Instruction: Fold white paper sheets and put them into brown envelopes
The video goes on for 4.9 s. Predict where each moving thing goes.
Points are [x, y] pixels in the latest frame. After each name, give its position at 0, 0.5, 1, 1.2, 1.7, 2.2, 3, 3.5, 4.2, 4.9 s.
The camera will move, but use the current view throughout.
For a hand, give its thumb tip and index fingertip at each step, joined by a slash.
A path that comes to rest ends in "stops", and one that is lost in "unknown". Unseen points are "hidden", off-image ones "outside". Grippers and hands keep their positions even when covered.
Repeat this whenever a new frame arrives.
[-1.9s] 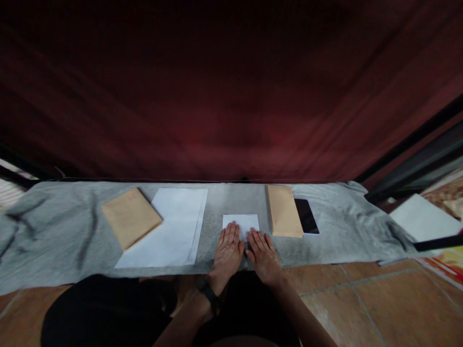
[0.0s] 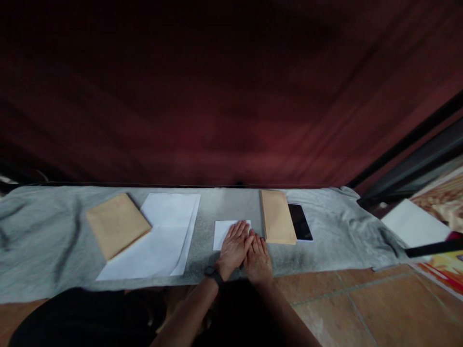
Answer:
left hand: [251, 239]/[250, 226] [229, 239]/[222, 224] [229, 240]/[222, 224] [229, 240]/[222, 224] [226, 250]/[226, 236] [227, 250]/[225, 235] [232, 245]/[229, 231] [229, 245]/[224, 229] [227, 245]/[221, 228] [248, 237]/[251, 225]
right hand: [245, 252]/[246, 236] [243, 250]/[246, 235] [237, 238]/[238, 225] [238, 238]/[241, 224] [238, 237]/[241, 223] [237, 237]/[241, 223] [238, 238]/[242, 223] [243, 239]/[244, 225] [245, 264]/[247, 245] [246, 263]/[247, 245]

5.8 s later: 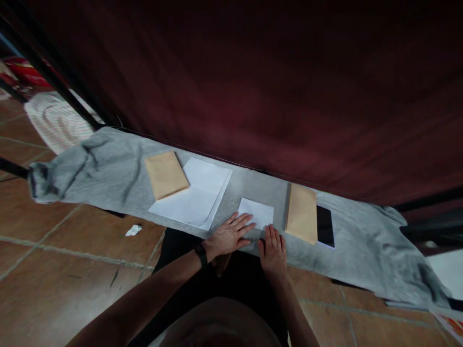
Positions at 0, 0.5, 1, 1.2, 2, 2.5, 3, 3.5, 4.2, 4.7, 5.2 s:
left hand: [249, 243]/[255, 227] [250, 244]/[256, 226] [250, 242]/[256, 225] [249, 241]/[256, 225] [254, 223]/[256, 210] [250, 212]/[247, 197] [250, 227]/[255, 215] [247, 223]/[250, 213] [245, 212]/[245, 212] [245, 215]/[242, 207] [240, 210]/[240, 201]
right hand: [261, 243]/[267, 227] [254, 240]/[260, 225] [263, 245]/[270, 229] [261, 240]/[268, 224] [261, 230]/[266, 217] [261, 230]/[266, 217] [262, 229]/[266, 216] [260, 218]/[266, 207] [270, 224]/[267, 216] [277, 213]/[272, 211] [254, 228]/[260, 216]

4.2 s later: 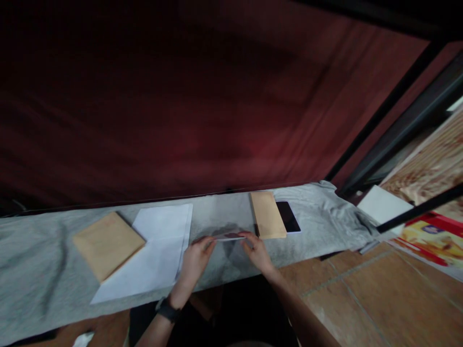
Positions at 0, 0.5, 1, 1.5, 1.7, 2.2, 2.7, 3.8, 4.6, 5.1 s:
left hand: [215, 242]/[216, 242] [216, 244]/[213, 238] [212, 242]/[209, 233] [232, 242]/[227, 229] [226, 242]/[219, 228] [221, 246]/[214, 232] [221, 245]/[214, 232] [227, 268]/[222, 250] [231, 246]/[224, 232] [235, 246]/[232, 232]
right hand: [242, 241]/[237, 234] [245, 227]/[242, 227] [232, 253]/[233, 238] [230, 252]/[233, 237] [230, 252]/[234, 236] [228, 242]/[226, 230] [239, 242]/[240, 228] [239, 242]/[241, 228] [235, 263]/[232, 247] [237, 263]/[232, 249]

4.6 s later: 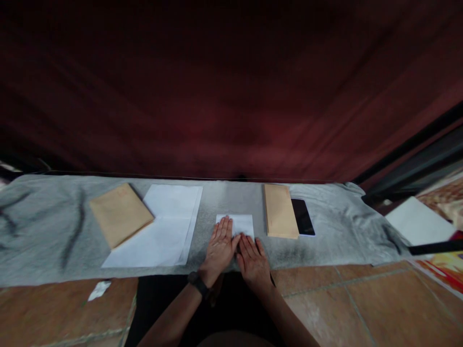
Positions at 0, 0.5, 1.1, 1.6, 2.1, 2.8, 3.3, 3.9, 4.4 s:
folded white paper: [234, 228] [234, 228] [234, 229] [235, 230] [233, 228] [237, 211] [233, 235] stops
left hand: [237, 237]/[231, 221] [241, 238]/[240, 223] [239, 239]/[240, 223] [239, 240]/[238, 223] [221, 225]/[223, 215] [224, 216]/[228, 215] [214, 252]/[229, 246] [232, 247]/[226, 229] [223, 247]/[220, 230]
right hand: [239, 255]/[238, 239] [241, 256]/[238, 241] [241, 232]/[241, 219] [244, 233]/[247, 218] [243, 232]/[247, 218] [261, 232]/[266, 215] [241, 254]/[238, 238] [241, 251]/[241, 235] [233, 239]/[232, 225]

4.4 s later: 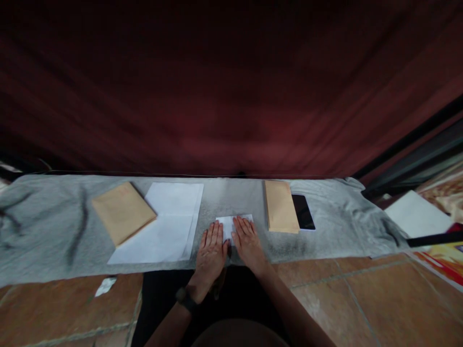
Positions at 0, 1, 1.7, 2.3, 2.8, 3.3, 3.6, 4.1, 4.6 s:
folded white paper: [235, 230] [236, 230] [236, 231] [234, 231] [230, 225] [227, 221] stops
left hand: [225, 242]/[222, 226] [232, 237]/[226, 221] [230, 237]/[224, 221] [223, 226]/[225, 215] [213, 226]/[217, 227] [216, 232]/[219, 227] [217, 233]/[217, 225] [245, 223]/[241, 211] [234, 220]/[231, 207]
right hand: [234, 235]/[234, 221] [245, 231]/[247, 219] [246, 235]/[251, 220] [249, 238]/[253, 223] [252, 238]/[254, 221] [238, 246]/[236, 232] stops

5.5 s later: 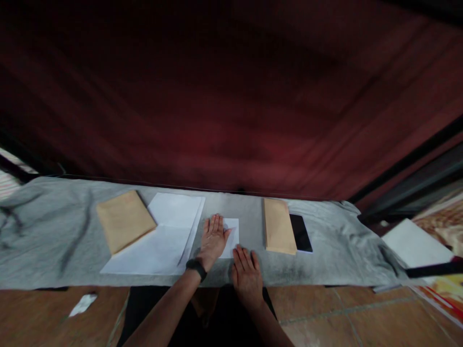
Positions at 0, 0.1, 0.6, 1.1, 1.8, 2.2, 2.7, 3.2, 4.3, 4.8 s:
left hand: [230, 230]/[225, 218] [239, 234]/[237, 222] [235, 235]/[233, 221] [224, 267]/[225, 248] [228, 276]/[232, 256] [227, 275]/[231, 256] [234, 244]/[232, 231] [232, 244]/[228, 228] [228, 247]/[226, 232] [214, 250]/[214, 235]
right hand: [233, 266]/[233, 252] [234, 266]/[233, 253] [235, 267]/[233, 252] [236, 267]/[233, 252] [234, 233]/[234, 222] [233, 259]/[230, 244] [233, 271]/[231, 256] stops

